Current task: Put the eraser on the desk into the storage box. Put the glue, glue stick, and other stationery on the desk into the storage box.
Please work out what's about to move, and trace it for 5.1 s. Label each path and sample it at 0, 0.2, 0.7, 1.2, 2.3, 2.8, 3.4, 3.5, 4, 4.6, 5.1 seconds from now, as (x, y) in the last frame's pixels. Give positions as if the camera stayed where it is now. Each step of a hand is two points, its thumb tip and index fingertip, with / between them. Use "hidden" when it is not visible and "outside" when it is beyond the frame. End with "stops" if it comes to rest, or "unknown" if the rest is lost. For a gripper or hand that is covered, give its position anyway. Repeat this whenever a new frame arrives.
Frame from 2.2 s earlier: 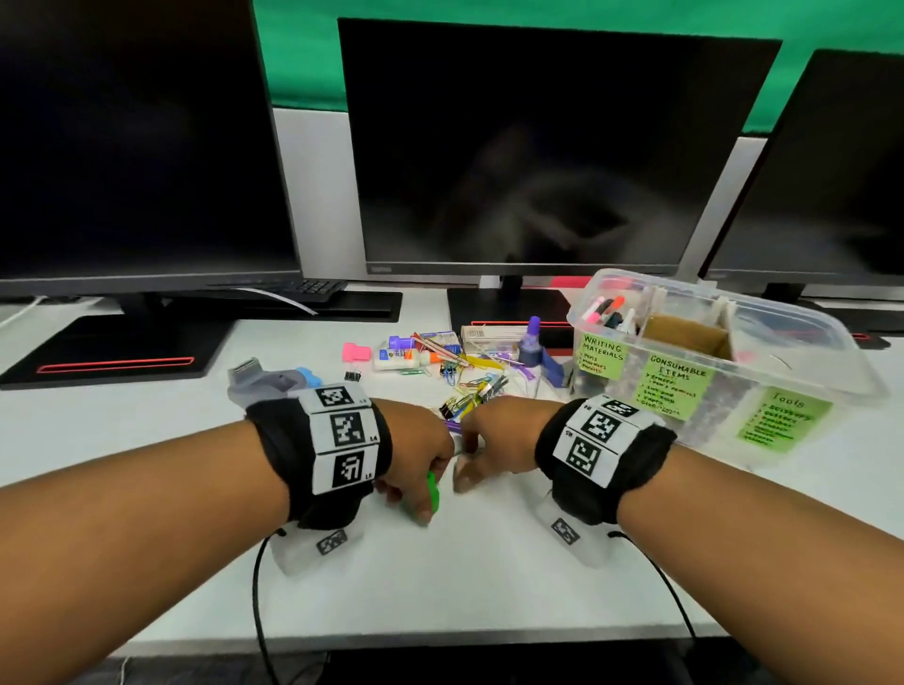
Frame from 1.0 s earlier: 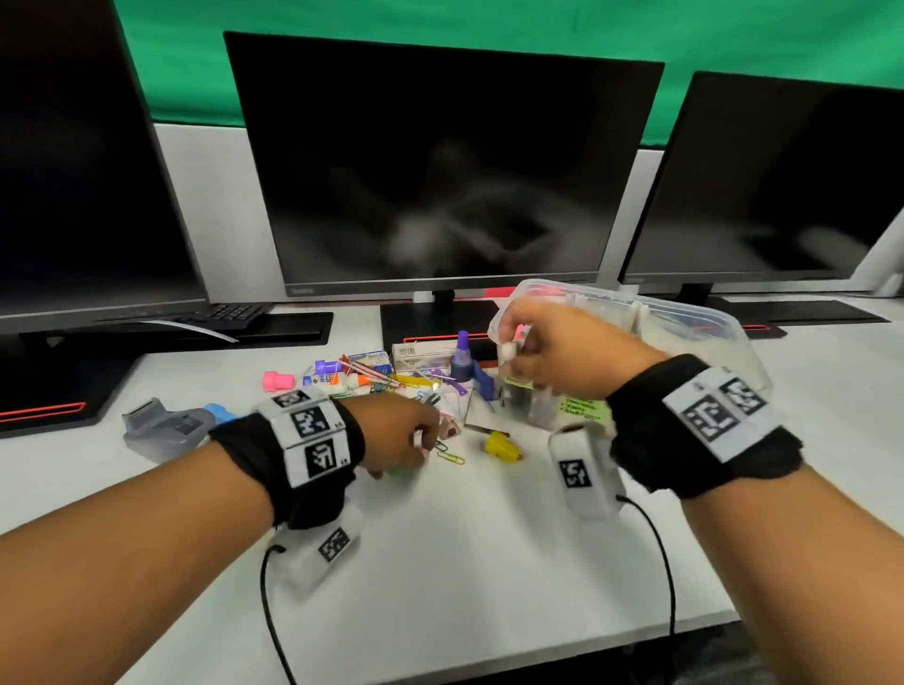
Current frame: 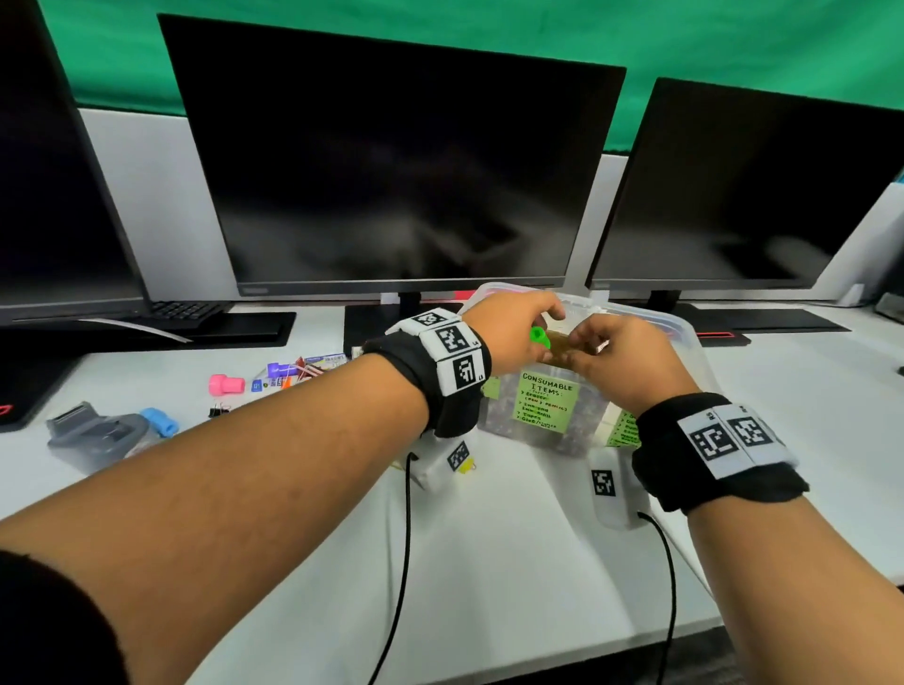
yellow eraser: (465, 463) (465, 463) (445, 454) (406, 445) hidden hidden (570, 324) hidden hidden hidden hidden
pink eraser: (226, 384) (226, 384) (226, 384) (226, 384) hidden hidden (462, 283) (503, 291) hidden hidden hidden
purple eraser: (280, 371) (280, 371) (280, 371) (280, 371) (280, 371) (354, 341) (473, 291) (517, 300) hidden hidden hidden
white glue bottle with orange tip: (268, 383) (268, 383) (268, 383) (268, 383) (268, 383) (268, 383) hidden hidden hidden (287, 402) (276, 400)
left hand: (549, 350)/(560, 314) (501, 340)/(521, 320) (318, 404)/(336, 388) (220, 458)/(238, 438) (260, 368)/(256, 353) (276, 390)/(271, 374) (473, 299)/(479, 292) (514, 306)/(519, 301) (536, 355)/(553, 291) (264, 421)/(290, 396) (233, 443)/(245, 426)
right hand: (558, 353)/(565, 348) (572, 338)/(565, 343) (441, 461)/(429, 428) (409, 446)/(407, 435) (395, 436)/(394, 411) (398, 395)/(404, 374) (553, 331)/(538, 328) (549, 338)/(541, 323) (580, 326)/(562, 323) (514, 372)/(525, 379) (418, 343)/(445, 341)

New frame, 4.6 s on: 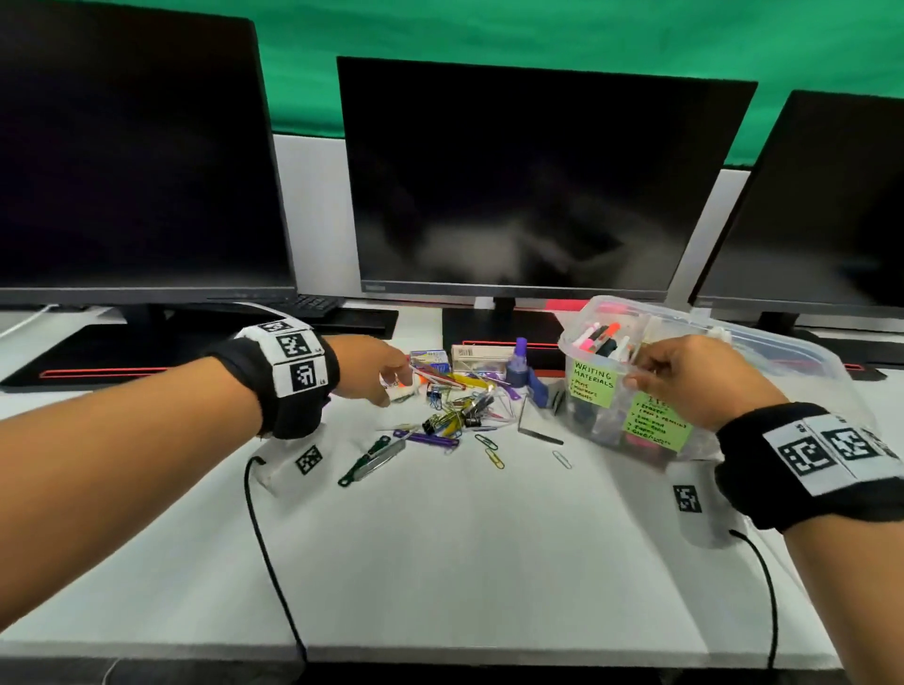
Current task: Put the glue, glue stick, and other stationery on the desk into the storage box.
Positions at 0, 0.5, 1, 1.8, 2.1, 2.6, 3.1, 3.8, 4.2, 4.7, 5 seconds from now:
small blue staple box: (431, 360) (431, 360) (431, 360) (431, 360) (431, 360) (431, 360) (431, 360) (404, 375) (359, 359) (350, 358) (350, 358)
long white carton: (482, 356) (482, 356) (482, 356) (482, 356) (482, 356) (482, 356) (482, 356) (457, 383) (474, 349) (492, 357) (492, 357)
white glue bottle with orange tip: (403, 387) (341, 383) stops
pile of colored paper clips: (456, 414) (456, 414) (456, 414) (456, 414) (420, 416) (424, 427) (424, 427) (424, 427) (424, 427) (424, 427) (415, 437)
left hand: (389, 399)/(408, 381) (360, 417)/(366, 404) (381, 397)/(406, 359) (371, 409)/(382, 398) (363, 372)/(366, 368) (417, 384)/(403, 380) (429, 360)/(432, 352) (388, 384)/(409, 350) (343, 368)/(355, 341) (349, 341)/(372, 332) (307, 346)/(329, 353)
right hand: (622, 378)/(632, 386) (535, 341)/(558, 343) (514, 409)/(514, 395) (481, 395)/(475, 380) (474, 398)/(458, 401) (480, 374)/(485, 373) (469, 369)/(472, 360) (464, 378)/(456, 366) (469, 348)/(478, 330) (437, 368)/(439, 371) (430, 396)/(408, 401)

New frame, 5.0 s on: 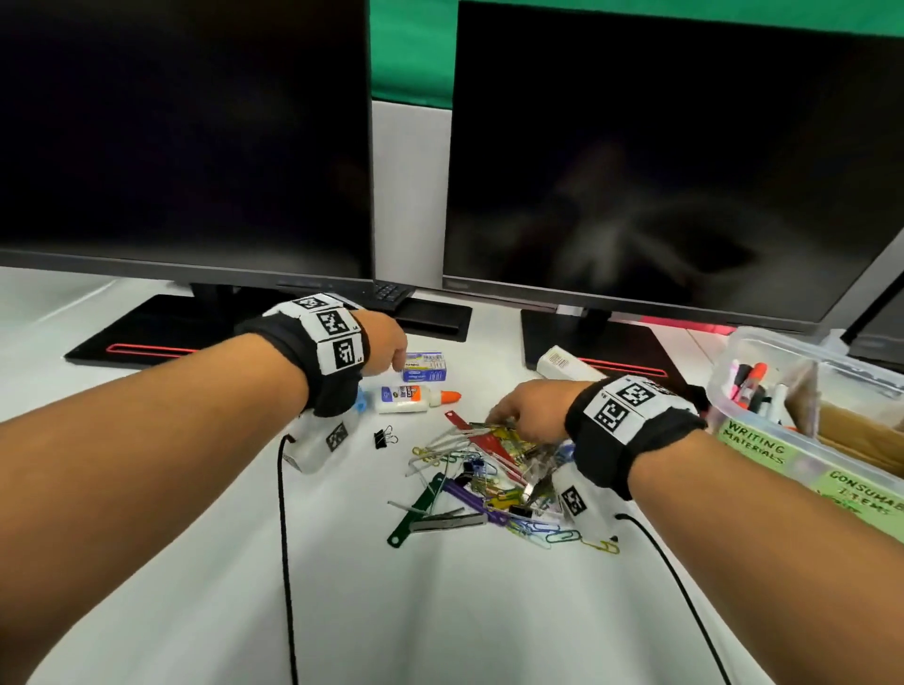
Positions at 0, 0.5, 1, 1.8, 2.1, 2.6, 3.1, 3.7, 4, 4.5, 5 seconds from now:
pile of colored paper clips: (497, 475) (495, 488) (536, 495) (524, 492) (518, 486) (521, 493) (542, 496) stops
green fastener bar: (417, 510) (417, 510) (436, 517) hidden hidden hidden hidden hidden (408, 513) stops
bunch of silver fastener bars: (448, 521) (448, 521) (448, 521) hidden hidden hidden (537, 497) (579, 425) (590, 395) (615, 405) (769, 307)
bunch of silver and white fastener prongs: hidden hidden hidden hidden hidden (585, 461) (595, 482) (628, 462) (631, 404) (658, 378) (842, 294)
purple fastener bar: (473, 501) (473, 501) (491, 530) (501, 540) (490, 528) (501, 523) stops
left hand: (383, 352)/(403, 359) (404, 452)/(399, 443) (496, 477)/(504, 446) (493, 561)/(508, 474) (469, 530)/(470, 483) (466, 512)/(471, 501) (509, 473)/(524, 461) (548, 410)/(561, 410) (545, 388)/(573, 401) (565, 386)/(589, 392) (692, 285)/(736, 295)
right hand: (517, 426)/(486, 425) (558, 477)/(548, 465) (612, 535)/(612, 468) (541, 532)/(547, 459) (567, 518)/(553, 482) (622, 471)/(602, 474) (635, 480)/(593, 454) (642, 455)/(609, 439) (614, 439)/(600, 412) (625, 404)/(612, 402) (813, 303)/(802, 310)

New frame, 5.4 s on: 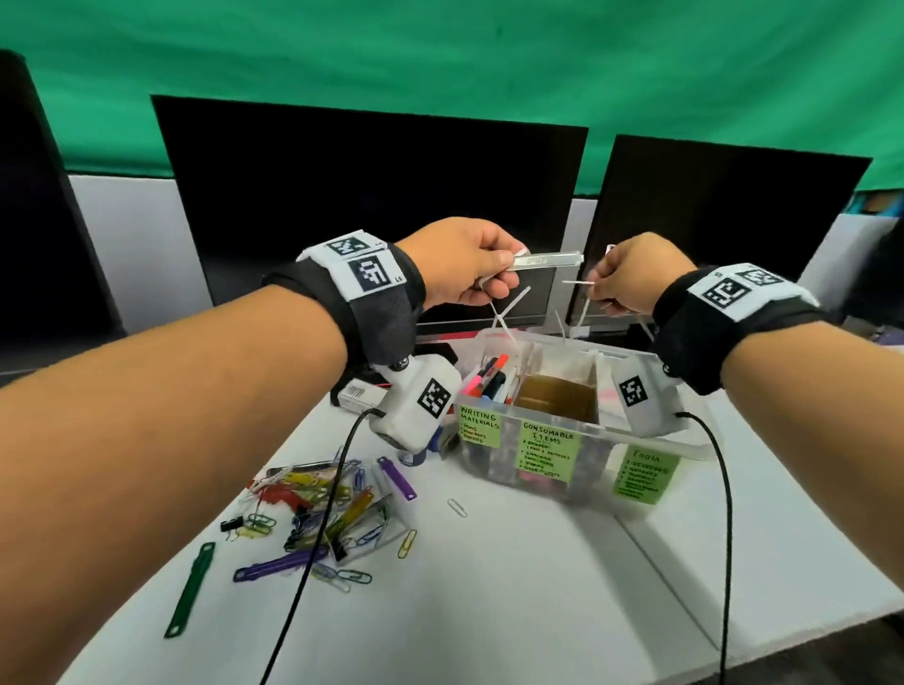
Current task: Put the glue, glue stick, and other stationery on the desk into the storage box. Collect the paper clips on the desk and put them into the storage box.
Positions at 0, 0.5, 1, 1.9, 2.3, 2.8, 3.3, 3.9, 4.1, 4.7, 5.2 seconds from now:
bunch of silver fastener bars: (544, 261) (594, 284) (563, 330) hidden hidden hidden hidden hidden hidden hidden hidden
bunch of silver and white fastener prongs: (589, 290) (570, 327) hidden hidden hidden hidden hidden hidden hidden hidden hidden
purple fastener bar: (280, 564) (280, 564) (280, 564) (280, 564) (280, 564) (307, 543) (297, 451) (304, 447) (307, 446) (314, 441) (329, 423)
purple fastener bar: (397, 477) (397, 477) (397, 477) (397, 477) (397, 477) (397, 477) (393, 477) (374, 478) (375, 479) (385, 465) (365, 444)
left hand: (504, 251)/(526, 250) (568, 273)/(580, 276) (542, 332)/(552, 324) (440, 370)/(451, 370) (314, 534)/(322, 507) (293, 553)/(309, 518) (282, 456)/(289, 448) (321, 510)/(307, 488) (325, 522)/(309, 502) (313, 457)/(310, 455) (329, 437)/(326, 440)
right hand: (588, 292)/(588, 291) (580, 347)/(574, 344) (581, 362)/(565, 354) (494, 345)/(498, 346) (379, 522)/(378, 488) (387, 510)/(400, 482) (390, 479)/(404, 445) (384, 482)/(394, 456) (380, 482)/(393, 457) (390, 473)/(401, 453) (348, 459)/(360, 466)

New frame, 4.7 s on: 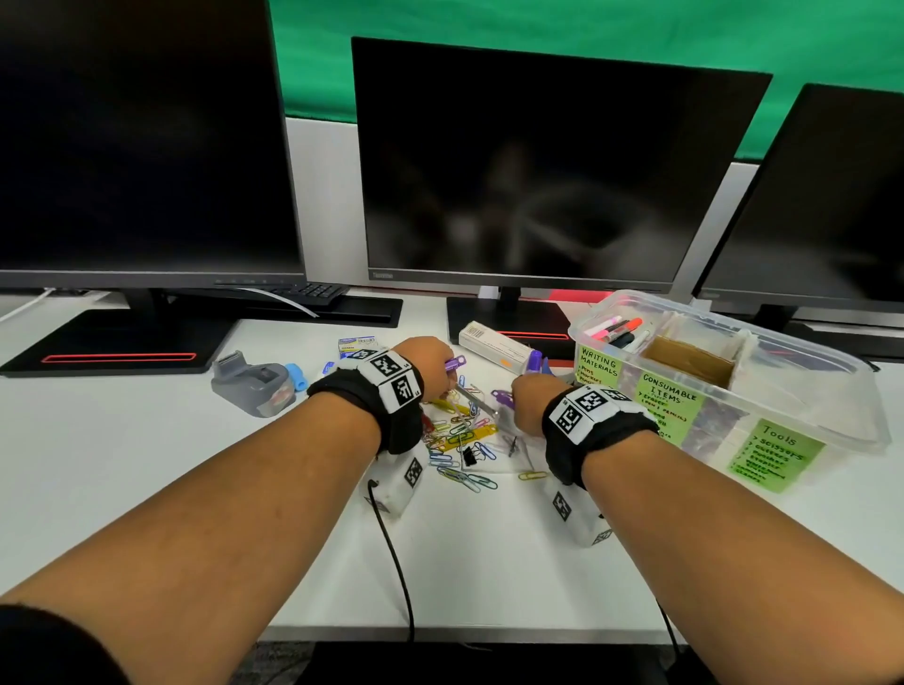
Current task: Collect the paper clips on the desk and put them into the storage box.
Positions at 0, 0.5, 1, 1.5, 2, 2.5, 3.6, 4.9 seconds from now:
purple fastener bar: (453, 363) (469, 348) (467, 374) (475, 379) (484, 384) (507, 428) (403, 338) hidden
purple fastener bar: (504, 398) (494, 374) (527, 384) (518, 402) hidden hidden (492, 372) hidden
white fastener prongs: hidden hidden hidden hidden hidden (532, 430) (419, 320) (396, 356)
left hand: (452, 376)/(446, 375) (469, 360)/(462, 364) (465, 381)/(455, 380) (484, 429)/(467, 408) (475, 399)/(463, 389) (511, 457)/(498, 441) (397, 345)/(409, 354) (379, 377)/(365, 376)
right hand: (515, 403)/(522, 390) (482, 383)/(491, 391) (533, 409)/(534, 404) (518, 426)/(527, 394) (536, 414)/(537, 384) (532, 433)/(543, 402) (504, 406)/(500, 386) (449, 410)/(469, 393)

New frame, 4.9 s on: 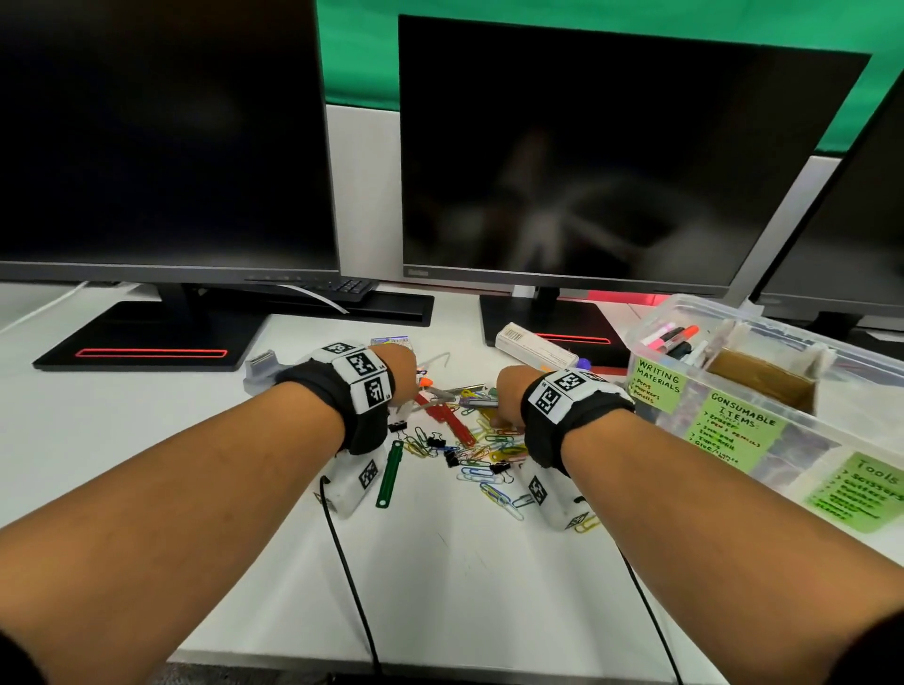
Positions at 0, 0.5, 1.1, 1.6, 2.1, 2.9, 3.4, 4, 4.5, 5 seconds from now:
purple fastener bar: hidden (443, 344) (621, 271) (759, 273) (788, 269) (833, 262) hidden hidden hidden hidden
purple fastener bar: hidden (504, 357) (718, 279) (797, 323) hidden hidden hidden hidden hidden hidden
yellow fastener bar: hidden (507, 344) (729, 266) (802, 312) hidden hidden hidden hidden hidden hidden
white fastener prongs: (434, 362) (460, 365) (634, 271) (776, 277) (769, 283) (845, 259) hidden hidden hidden hidden
left hand: (416, 383)/(400, 381) (443, 351)/(423, 350) (623, 286)/(601, 290) (741, 281)/(725, 292) (743, 287)/(724, 293) (828, 289)/(829, 303) (811, 338)/(803, 318) (627, 290)/(637, 293) (442, 408)/(456, 395) (452, 412)/(433, 424)
right hand: (488, 420)/(509, 402) (522, 371)/(527, 381) (737, 306)/(756, 325) (816, 345)/(846, 334) (811, 329)/(809, 315) (838, 337)/(862, 351) (830, 337)/(815, 334) (666, 311)/(674, 316) (496, 413)/(501, 406) (487, 402)/(486, 396)

